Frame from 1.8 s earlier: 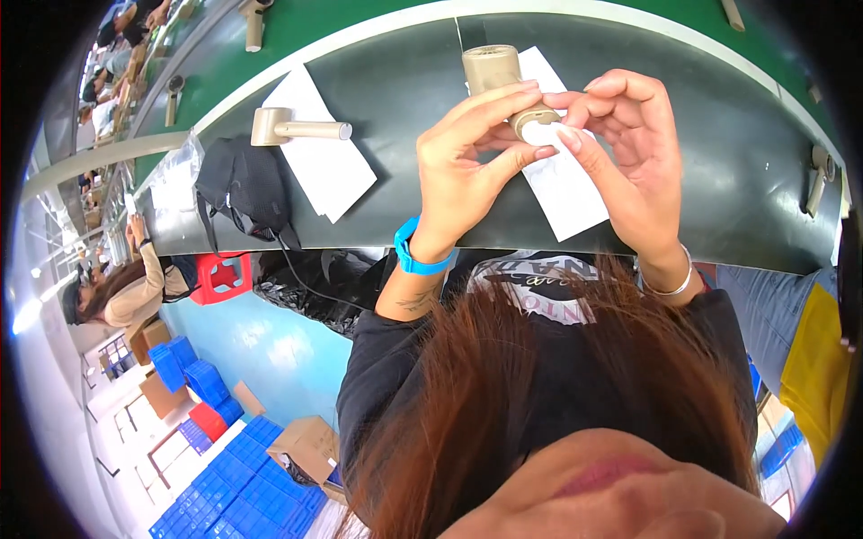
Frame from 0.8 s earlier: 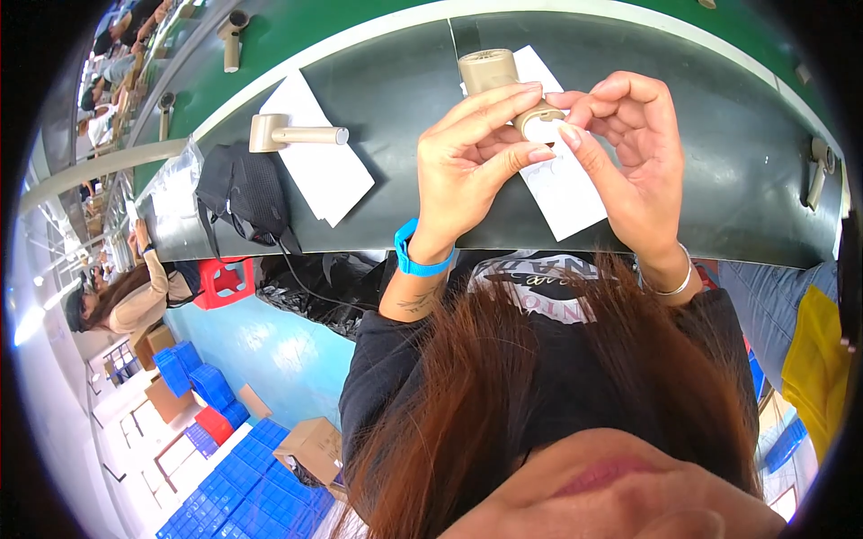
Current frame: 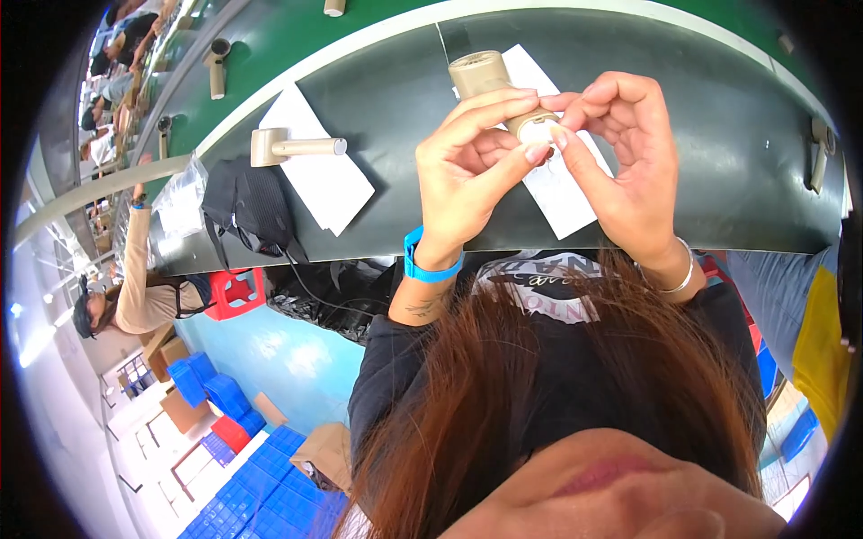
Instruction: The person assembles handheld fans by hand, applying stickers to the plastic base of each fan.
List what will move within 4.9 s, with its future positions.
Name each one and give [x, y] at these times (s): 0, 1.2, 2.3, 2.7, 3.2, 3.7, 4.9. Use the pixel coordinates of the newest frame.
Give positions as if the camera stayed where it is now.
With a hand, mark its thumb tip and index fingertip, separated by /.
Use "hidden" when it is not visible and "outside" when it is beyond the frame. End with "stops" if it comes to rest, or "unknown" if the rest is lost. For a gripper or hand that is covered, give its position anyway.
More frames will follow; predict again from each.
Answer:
beige handheld fan: [502, 97] [492, 104] [449, 73] outside hidden hidden [294, 0]
beige handheld fan: [334, 5] [334, 5] [334, 5] [334, 5] [275, 22] [431, 79] [503, 77]
white oval sticker: [537, 133] [546, 138] [491, 110] outside hidden hidden hidden
left hand: [536, 146]/[531, 98] [528, 143]/[534, 109] [488, 134]/[467, 84] [336, 21]/[325, 0] outside [467, 31]/outside [523, 97]/[482, 59]
right hand: [562, 131]/[588, 93] [566, 125]/[578, 85] [499, 84]/[453, 58] outside [517, 30]/[488, 16] [578, 110]/[577, 102] [633, 98]/[635, 77]

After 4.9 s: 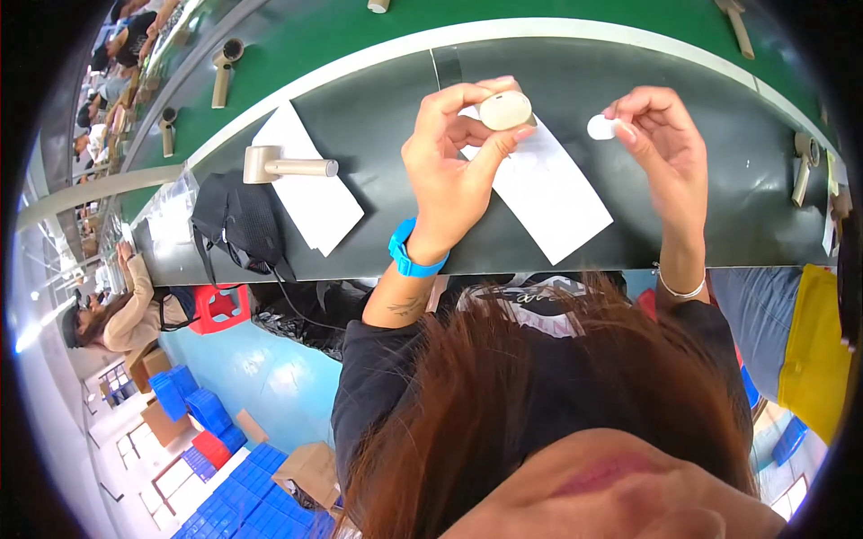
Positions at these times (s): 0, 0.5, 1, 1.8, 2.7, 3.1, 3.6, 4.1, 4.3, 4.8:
beige handheld fan: [502, 110] [531, 141] [536, 144] [537, 147] [471, 73] outside hidden hidden hidden hidden
beige handheld fan: outside outside outside outside outside outside [355, 54] [472, 119] [472, 117] [490, 153]
white oval sticker: [601, 127] [560, 176] [564, 180] [570, 187] [483, 114] outside hidden hidden hidden hidden
left hand: [515, 126]/[479, 88] [554, 201]/[549, 139] [555, 197]/[555, 147] [563, 207]/[564, 158] [498, 105]/[482, 89] [350, 17]/[341, 11] outside [484, 94]/[460, 55] [487, 98]/[463, 58] [510, 157]/[494, 116]
right hand: [619, 127]/[622, 107] [586, 175]/[609, 128] [587, 177]/[610, 138] [593, 185]/[612, 140] [500, 98]/[464, 75] outside [541, 58]/[525, 37] [542, 153]/[541, 149] [545, 154]/[543, 149] [612, 139]/[616, 120]

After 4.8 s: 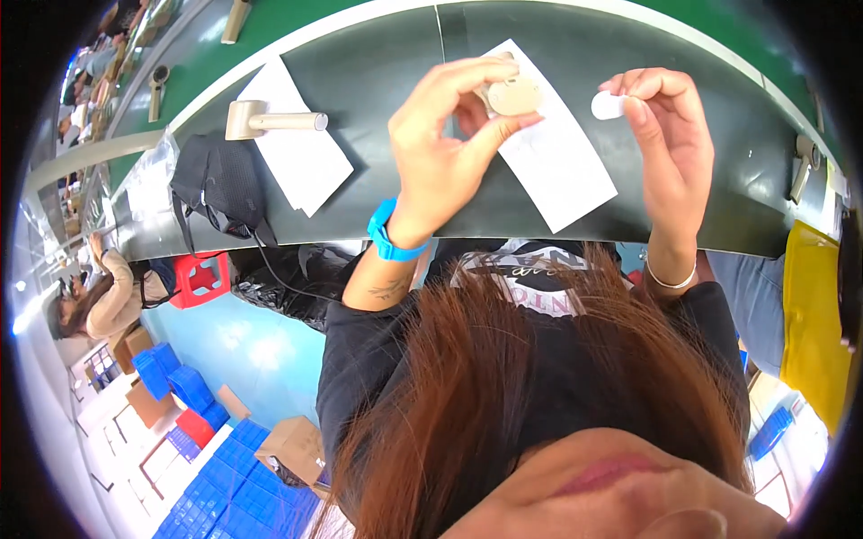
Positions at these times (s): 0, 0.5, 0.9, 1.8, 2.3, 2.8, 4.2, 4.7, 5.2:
beige handheld fan: [507, 92] [524, 106] [525, 102] [530, 101] [539, 102] [475, 50] hidden outside outside
beige handheld fan: outside outside outside outside outside outside outside [480, 68] [514, 93]
white oval sticker: [607, 105] [555, 138] [556, 136] [561, 139] [578, 147] [439, 97] hidden hidden hidden
white oval sticker: hidden hidden hidden hidden hidden hidden hidden [586, 93] [578, 140]
left hand: [516, 112]/[503, 67] [552, 162]/[549, 104] [554, 160]/[550, 102] [557, 161]/[556, 106] [571, 157]/[572, 117] [457, 103]/[441, 69] outside [519, 89]/[484, 41] [562, 163]/[557, 107]
right hand: [627, 103]/[633, 85] [582, 133]/[610, 91] [583, 132]/[612, 96] [582, 137]/[613, 100] [609, 143]/[627, 87] [561, 139]/[552, 119] [530, 122]/[535, 117] [602, 96]/[605, 86] [600, 141]/[621, 99]

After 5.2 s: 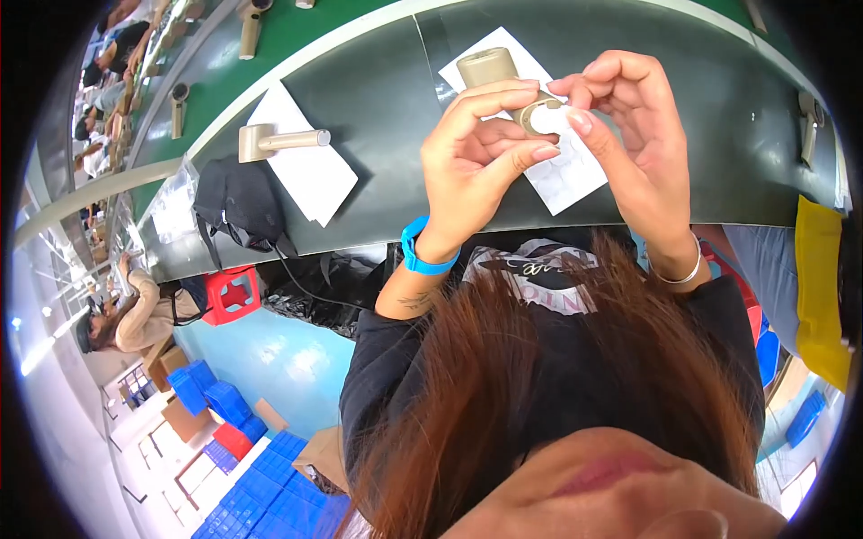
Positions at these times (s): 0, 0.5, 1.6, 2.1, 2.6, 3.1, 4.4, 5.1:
beige handheld fan: [507, 88] [515, 88] [520, 92] [520, 91] [458, 66] [440, 26] [181, 99] [181, 99]
white oval sticker: [549, 119] [550, 124] [555, 130] [560, 133] [442, 100] [420, 51] hidden hidden
white oval sticker: hidden hidden hidden hidden hidden hidden [585, 52] outside
left hand: [546, 145]/[528, 91] [544, 145]/[534, 96] [546, 148]/[540, 101] [558, 143]/[552, 110] [454, 109]/[439, 74] [457, 58]/[430, 22] [396, 125]/[401, 110] [486, 135]/[495, 122]
right hand: [572, 116]/[584, 70] [572, 121]/[591, 81] [576, 127]/[600, 87] [586, 129]/[605, 88] [580, 96]/[586, 73] [527, 125]/[522, 119] [596, 48]/[595, 46] unknown

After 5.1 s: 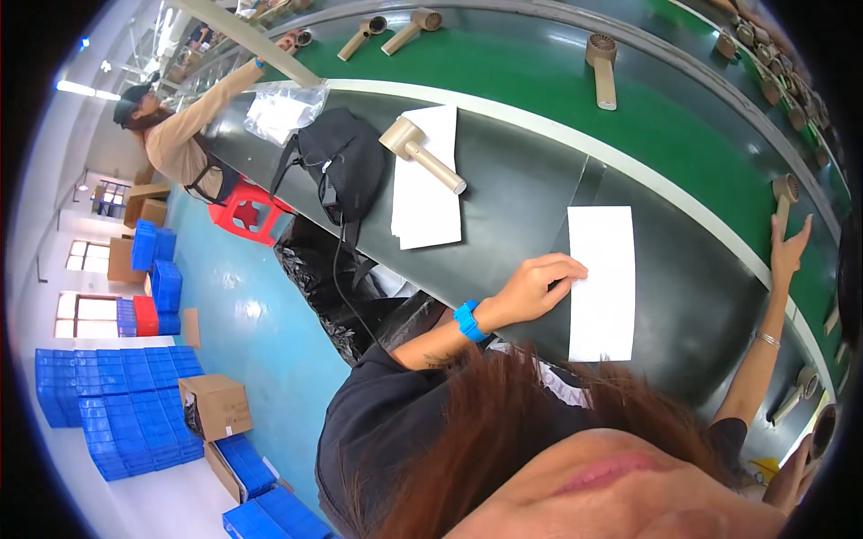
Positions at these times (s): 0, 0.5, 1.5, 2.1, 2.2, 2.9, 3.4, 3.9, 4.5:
beige handheld fan: [785, 202] [767, 197] [603, 248] [617, 265] [621, 268] [625, 276] [626, 275] [629, 276] [628, 282]
white oval sticker: [765, 223] [815, 185] [661, 296] [624, 299] [624, 301] [629, 313] stops
left hand: [569, 278]/[583, 274] [585, 270]/[597, 263] [599, 268]/[620, 245] [608, 307]/[628, 266] [611, 316]/[633, 272] [612, 319]/[637, 285] [614, 320]/[638, 285] [615, 319]/[639, 287] [618, 324]/[641, 294]
right hand: [781, 217]/[809, 217] [776, 216]/[815, 197] [677, 298]/[679, 293] [642, 309]/[656, 288] [640, 311]/[665, 289] [641, 317]/[673, 300] unknown

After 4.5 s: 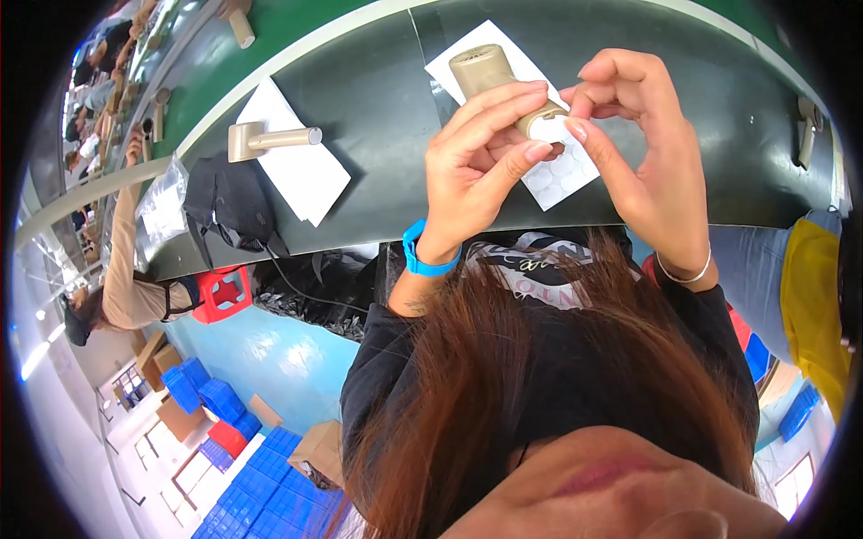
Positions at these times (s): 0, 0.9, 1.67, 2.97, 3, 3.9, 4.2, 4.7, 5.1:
beige handheld fan: [504, 92] [194, 192] outside outside stops
white sticker sheet: [520, 119] [520, 119] [520, 119] [520, 119] [520, 119] [520, 119] [520, 119] [534, 105] [497, 91]
white oval sticker: [547, 128] [407, 156] outside outside stops
left hand: [547, 145]/[545, 95] [566, 128]/[536, 98] [512, 87]/[508, 57] [545, 158]/[534, 99] [546, 159]/[536, 99] [547, 162]/[538, 101] [542, 160]/[535, 99] [541, 157]/[532, 96] [507, 132]/[515, 88]
right hand: [575, 121]/[584, 71] [544, 114]/[495, 57] outside [580, 107]/[567, 90] [583, 106]/[570, 89] [587, 107]/[584, 101] [581, 106]/[581, 101] outside outside

